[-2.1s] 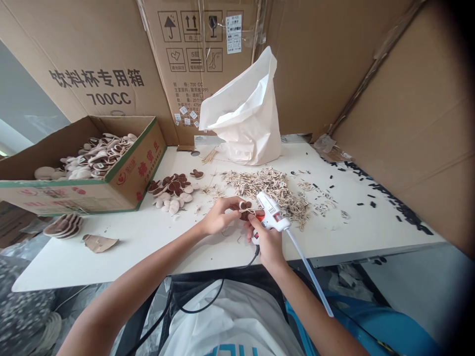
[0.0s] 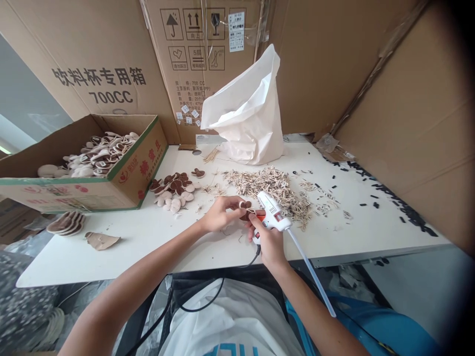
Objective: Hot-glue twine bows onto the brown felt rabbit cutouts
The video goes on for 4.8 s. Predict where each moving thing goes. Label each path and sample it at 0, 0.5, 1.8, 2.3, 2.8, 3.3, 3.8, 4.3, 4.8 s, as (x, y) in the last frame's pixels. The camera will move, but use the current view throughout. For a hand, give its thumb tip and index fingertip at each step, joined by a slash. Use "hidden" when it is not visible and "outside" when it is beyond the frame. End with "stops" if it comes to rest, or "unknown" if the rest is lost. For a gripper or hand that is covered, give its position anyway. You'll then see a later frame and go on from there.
white hot glue gun: (272, 212) (272, 212) (272, 212) (269, 213) (265, 216) stops
brown felt rabbit cutout: (246, 210) (247, 209) (245, 211) (232, 191) stops
left hand: (246, 209)/(247, 213) (248, 210)/(244, 214) (245, 211)/(242, 215) (231, 189)/(231, 195) (228, 187)/(228, 194) stops
right hand: (251, 212)/(254, 215) (251, 212)/(254, 214) (250, 212)/(254, 214) (255, 212)/(251, 217) (250, 215)/(246, 228) (246, 218)/(246, 232) stops

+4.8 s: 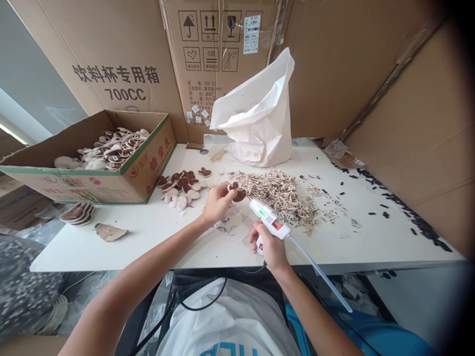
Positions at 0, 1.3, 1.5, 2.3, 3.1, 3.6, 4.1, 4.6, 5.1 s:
white hot glue gun: (269, 221) (269, 221) (269, 220) (270, 219) (279, 215) stops
brown felt rabbit cutout: (237, 192) (238, 193) (238, 193) (238, 193) (251, 221) stops
left hand: (236, 189)/(233, 197) (235, 189)/(232, 197) (236, 191)/(233, 198) (236, 189)/(232, 197) (252, 222)/(246, 223) (254, 223)/(249, 224) (229, 198)/(225, 203) (230, 199)/(227, 204) (201, 159)/(210, 174)
right hand: (254, 222)/(254, 235) (253, 223)/(253, 234) (253, 222)/(254, 235) (255, 221)/(251, 233) (262, 213)/(260, 220) (257, 214)/(260, 219) stops

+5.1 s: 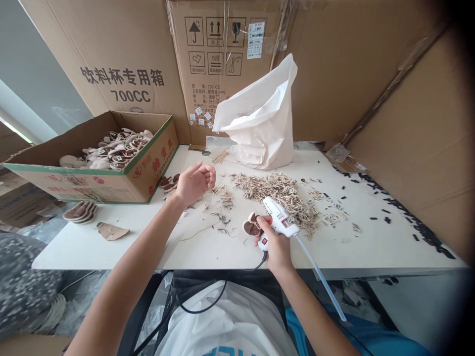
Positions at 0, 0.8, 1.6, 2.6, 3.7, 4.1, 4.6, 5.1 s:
brown felt rabbit cutout: (252, 225) (253, 225) (253, 226) (259, 221) (258, 222) (257, 222) (257, 222) (260, 218)
left hand: (204, 160)/(213, 175) (204, 172)/(206, 177) (206, 180)/(204, 188) (248, 217)/(249, 214) (244, 204)/(242, 204) (243, 196)/(239, 204) (245, 205)/(247, 201) (252, 216)/(251, 214)

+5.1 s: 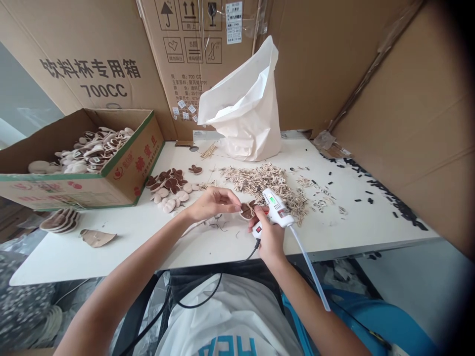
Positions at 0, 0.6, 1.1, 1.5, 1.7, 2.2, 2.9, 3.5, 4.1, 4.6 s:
left hand: (240, 210)/(240, 208) (242, 211)/(242, 208) (242, 210)/(243, 208) (243, 210)/(243, 209) (243, 210)/(244, 209) (245, 211)/(245, 210) (246, 212)/(245, 211) (244, 211)/(244, 210) (246, 202)/(233, 212) (231, 193)/(218, 203)

